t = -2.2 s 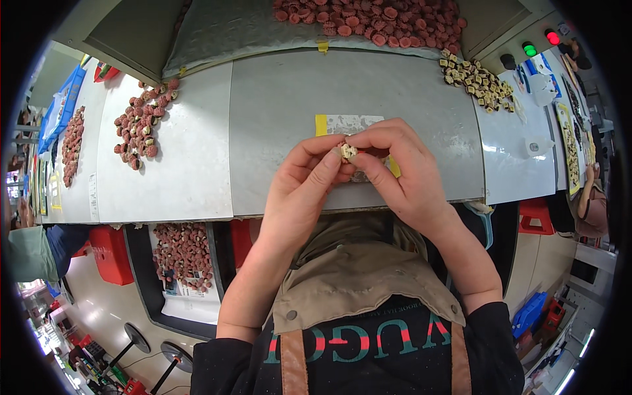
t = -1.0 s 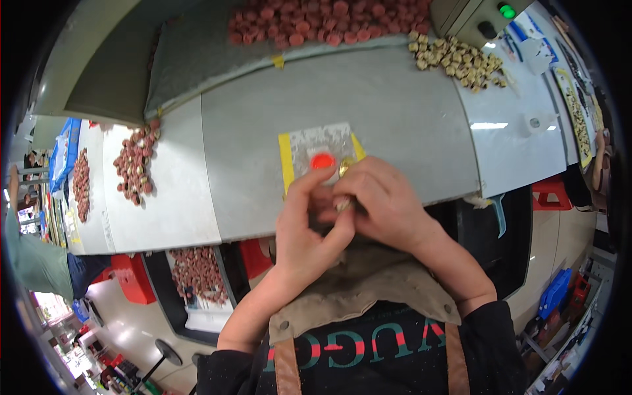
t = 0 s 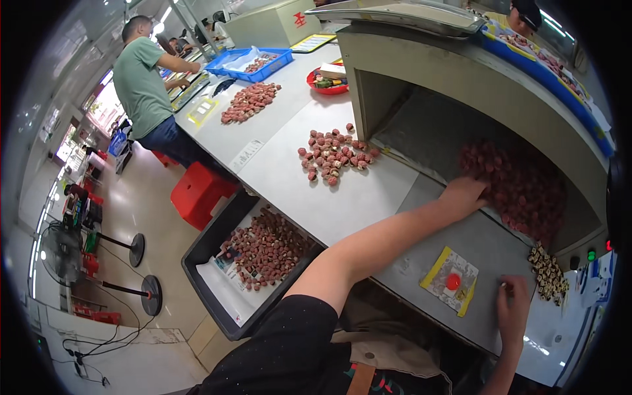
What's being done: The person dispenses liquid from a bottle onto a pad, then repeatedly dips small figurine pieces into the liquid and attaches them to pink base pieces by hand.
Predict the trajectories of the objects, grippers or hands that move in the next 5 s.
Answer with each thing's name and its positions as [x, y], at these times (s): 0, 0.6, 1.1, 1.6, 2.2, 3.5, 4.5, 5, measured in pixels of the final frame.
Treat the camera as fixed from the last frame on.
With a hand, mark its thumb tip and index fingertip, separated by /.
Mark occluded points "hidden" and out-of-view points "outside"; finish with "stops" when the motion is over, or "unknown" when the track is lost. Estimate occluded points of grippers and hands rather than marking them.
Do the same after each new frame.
cream and black figurine piece: [504, 284] [487, 288] [486, 295] [474, 285] [459, 279] [458, 298] hidden hidden
pink base piece: hidden hidden [458, 265] [451, 259] [452, 258] [454, 293] hidden hidden
pink base piece: hidden [476, 211] [478, 210] [478, 210] [478, 210] [478, 210] [478, 210] [468, 223]
left hand: [484, 205]/[483, 190] [477, 206]/[476, 194] [455, 261]/[465, 259] [441, 251]/[455, 247] [445, 256]/[456, 248] [455, 291]/[462, 268] [414, 206]/[422, 193] [462, 209]/[467, 202]
right hand: [506, 289]/[509, 281] [483, 293]/[488, 287] [491, 300]/[493, 293] [478, 293]/[481, 284] [461, 286]/[464, 279] [447, 297]/[465, 282] [525, 276]/[530, 266] [493, 272]/[499, 266]

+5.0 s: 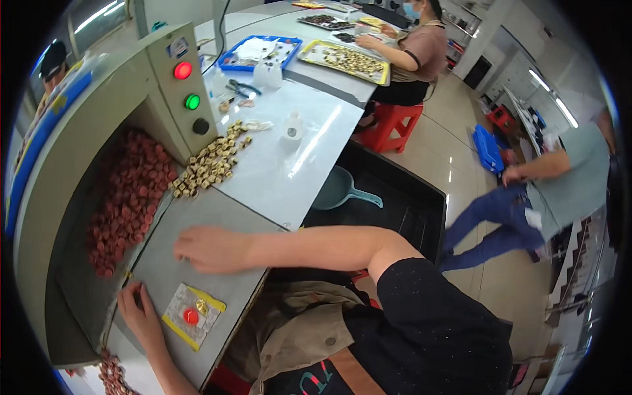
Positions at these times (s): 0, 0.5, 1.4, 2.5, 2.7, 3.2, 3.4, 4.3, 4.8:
pink base piece: [146, 296] [156, 320] [175, 331] [184, 329] [192, 327] [215, 327] [216, 325] hidden hidden
cream and black figurine piece: [182, 257] [207, 272] [195, 314] [185, 328] [193, 327] [217, 325] [218, 323] hidden hidden
cream and black figurine piece: hidden hidden hidden hidden hidden hidden hidden [202, 226] [204, 256]
left hand: [139, 290]/[134, 283] [155, 324]/[149, 311] [171, 342]/[165, 323] [179, 336]/[180, 322] [187, 332]/[180, 320] [224, 328]/[188, 313] [227, 323]/[190, 311] [132, 279]/[120, 272] [116, 260]/[106, 259]
right hand: [194, 263]/[188, 255] [216, 275]/[202, 271] [202, 311]/[193, 308] [192, 326]/[177, 325] [201, 329]/[182, 323] [214, 332]/[203, 324] [216, 328]/[208, 321] [208, 223]/[201, 217] [211, 255]/[201, 251]

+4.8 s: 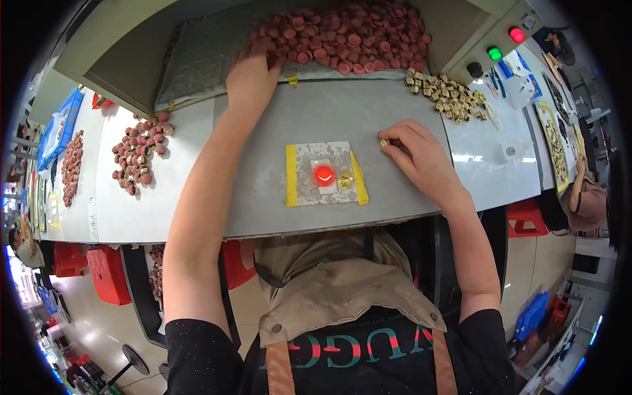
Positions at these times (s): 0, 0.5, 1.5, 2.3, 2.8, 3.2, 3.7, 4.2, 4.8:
cream and black figurine piece: [384, 143] [379, 144] [375, 146] [318, 181] [320, 170] [317, 180] [336, 202] [338, 203] hidden
pink base piece: hidden hidden [291, 165] [290, 165] [307, 173] [310, 178] [329, 199] [332, 202] hidden
left hand: [279, 59]/[267, 50] [278, 104]/[283, 100] [271, 166]/[291, 149] [278, 169]/[288, 150] [290, 172]/[307, 160] [304, 181]/[310, 166] [333, 207]/[317, 162] [339, 210]/[328, 171] [255, 95]/[252, 75]
right hand: [391, 150]/[387, 137] [378, 151]/[378, 138] [384, 149]/[374, 140] [329, 183]/[319, 170] [328, 177]/[320, 160] [321, 186]/[316, 168] [330, 208]/[330, 188] [335, 206]/[334, 192] [419, 96]/[421, 86]

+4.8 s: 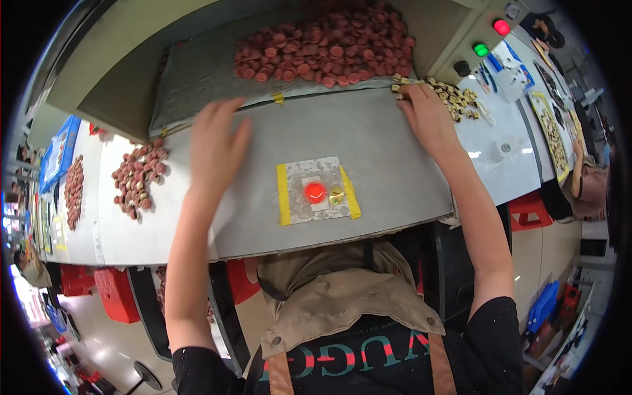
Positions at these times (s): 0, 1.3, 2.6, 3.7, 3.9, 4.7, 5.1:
cream and black figurine piece: [399, 96] [311, 200] [284, 199] [319, 218] [240, 182] hidden hidden
pink base piece: hidden [249, 164] [277, 198] [312, 220] [233, 184] hidden hidden
cream and black figurine piece: hidden hidden hidden hidden hidden [388, 138] [371, 164]
left hand: [242, 120]/[237, 99] [248, 168]/[248, 157] [267, 198]/[284, 182] [319, 224]/[303, 188] [240, 189]/[236, 172] [275, 85]/[275, 79] [250, 127]/[253, 113]
right hand: [406, 103]/[407, 93] [318, 201]/[310, 192] [296, 201]/[284, 190] [315, 222]/[316, 204] [374, 163]/[378, 149] [387, 147]/[387, 137] [371, 171]/[369, 157]

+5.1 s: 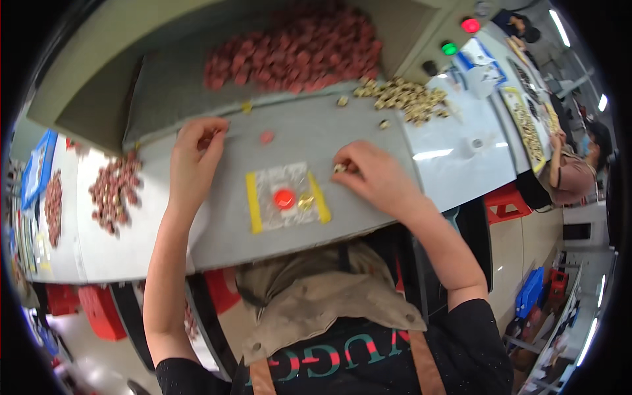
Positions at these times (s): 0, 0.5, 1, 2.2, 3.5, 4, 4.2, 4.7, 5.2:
cream and black figurine piece: [340, 169] [320, 177] [321, 166] [318, 178] [317, 178] [280, 204] [279, 205] [281, 196] [262, 208]
pink base piece: [206, 140] [252, 204] [249, 203] [249, 206] [248, 205] [246, 207] [246, 205] [250, 206] [256, 208]
left hand: [221, 137]/[223, 123] [237, 205]/[249, 182] [234, 206]/[249, 185] [234, 210]/[246, 186] [230, 210]/[242, 186] [229, 212]/[243, 190] [229, 211]/[244, 189] [235, 211]/[247, 190] [250, 214]/[256, 195]
right hand: [339, 175]/[338, 162] [324, 184]/[319, 167] [328, 163]/[322, 153] [323, 182]/[326, 166] [323, 182]/[320, 172] [292, 206]/[280, 196] [288, 208]/[279, 198] [290, 201]/[285, 191] [266, 212]/[260, 200]

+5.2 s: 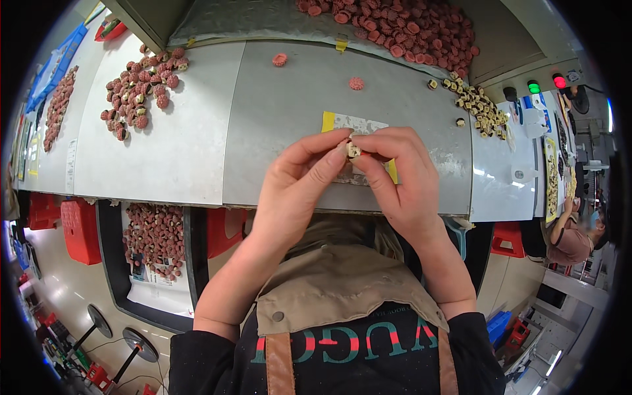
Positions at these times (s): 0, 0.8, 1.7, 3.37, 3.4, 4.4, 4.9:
cream and black figurine piece: [354, 151] [369, 172] hidden hidden hidden hidden hidden
pink base piece: [346, 148] [361, 169] hidden hidden hidden hidden hidden
pink base piece: [279, 60] [279, 60] hidden [337, 138] [340, 139] [350, 144] [349, 164]
cream and black figurine piece: [433, 84] [433, 84] hidden [359, 153] [360, 153] [360, 147] [358, 168]
left hand: [336, 152]/[345, 134] [369, 186]/[353, 134] [291, 70]/[292, 50] [323, 139]/[334, 118] [324, 139]/[335, 119] [346, 146]/[350, 137] [346, 156]/[345, 128]
right hand: [359, 158]/[360, 141] [353, 174]/[367, 158] [435, 89]/[435, 80] [370, 159]/[369, 146] [370, 158]/[369, 146] [369, 152]/[367, 139] [362, 170]/[372, 137]

